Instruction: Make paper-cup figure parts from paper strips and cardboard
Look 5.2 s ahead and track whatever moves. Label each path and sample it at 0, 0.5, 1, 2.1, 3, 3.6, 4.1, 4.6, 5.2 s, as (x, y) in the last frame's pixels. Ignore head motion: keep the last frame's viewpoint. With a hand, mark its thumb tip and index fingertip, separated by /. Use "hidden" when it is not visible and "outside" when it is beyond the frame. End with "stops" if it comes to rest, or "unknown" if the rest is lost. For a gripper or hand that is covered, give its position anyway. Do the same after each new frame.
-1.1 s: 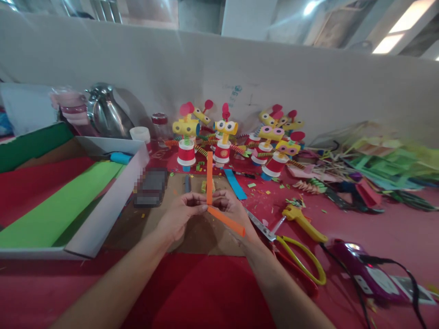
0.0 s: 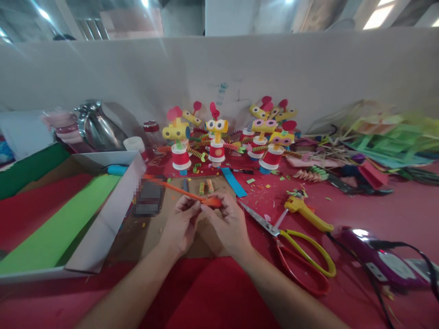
joined orange paper strips: (203, 201) (205, 200) (206, 202) (204, 199) (198, 213) (201, 206) (204, 201) (205, 202) (206, 204)
left hand: (205, 203)/(198, 199) (204, 201)/(204, 203) (205, 204)/(205, 203) (204, 200)/(200, 202) (198, 211)/(196, 209) (203, 208)/(198, 205) (205, 201)/(205, 201) (206, 202)/(206, 204) (207, 206)/(210, 206)
right hand: (204, 206)/(207, 199) (210, 203)/(211, 198) (210, 204)/(210, 203) (207, 203)/(206, 200) (209, 216)/(201, 215) (207, 211)/(204, 209) (207, 202)/(204, 203) (206, 203)/(205, 204) (207, 203)/(208, 206)

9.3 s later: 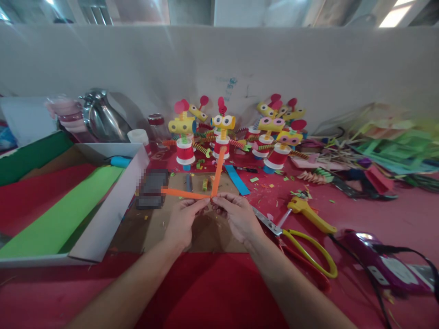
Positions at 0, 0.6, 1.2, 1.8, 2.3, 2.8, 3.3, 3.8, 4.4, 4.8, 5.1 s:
joined orange paper strips: (212, 196) (213, 199) (211, 202) (208, 199) (208, 201) (210, 200) (209, 202) (203, 204) (206, 200) (208, 198) (211, 197)
left hand: (210, 199)/(209, 203) (206, 204)/(206, 200) (212, 200)/(207, 205) (208, 195)/(205, 201) (210, 199)/(205, 200) (212, 201)/(208, 203) (213, 203)/(210, 203) (206, 200)/(201, 202) (207, 198)/(209, 201) (209, 197)/(212, 214) (210, 199)/(213, 214)
right hand: (213, 197)/(213, 199) (211, 199)/(212, 201) (209, 203)/(211, 201) (210, 200)/(210, 197) (210, 200)/(211, 199) (213, 200)/(213, 200) (210, 201)/(212, 202) (201, 210)/(202, 212) (204, 204)/(207, 210) (209, 200)/(212, 209) (211, 198)/(213, 208)

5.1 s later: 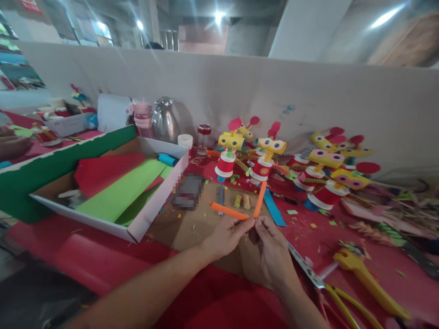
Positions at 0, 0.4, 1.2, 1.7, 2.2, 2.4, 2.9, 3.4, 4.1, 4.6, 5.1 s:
left hand: (256, 220)/(255, 236) (253, 216)/(250, 226) (258, 222)/(254, 220) (256, 219)/(251, 218) (251, 222)/(246, 218) (255, 223)/(248, 222) (253, 219)/(247, 218) (254, 225)/(248, 225) (255, 220)/(250, 220) (256, 220)/(251, 219) (248, 222)/(246, 217)
right hand: (255, 219)/(253, 229) (257, 218)/(256, 227) (260, 217)/(258, 223) (258, 219)/(256, 220) (257, 219)/(256, 220) (253, 224)/(254, 219) (257, 219)/(254, 216) (253, 225)/(260, 215) (254, 220)/(250, 226) stops

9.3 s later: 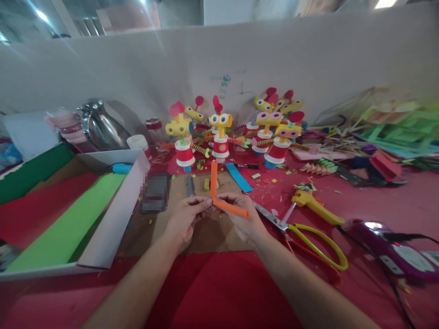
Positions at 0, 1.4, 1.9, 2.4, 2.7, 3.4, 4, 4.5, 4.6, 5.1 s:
left hand: (215, 201)/(212, 201) (215, 201)/(212, 203) (215, 200)/(213, 200) (216, 204)/(213, 198) (212, 203)/(208, 198) (211, 199)/(205, 196) (216, 202)/(214, 200) stops

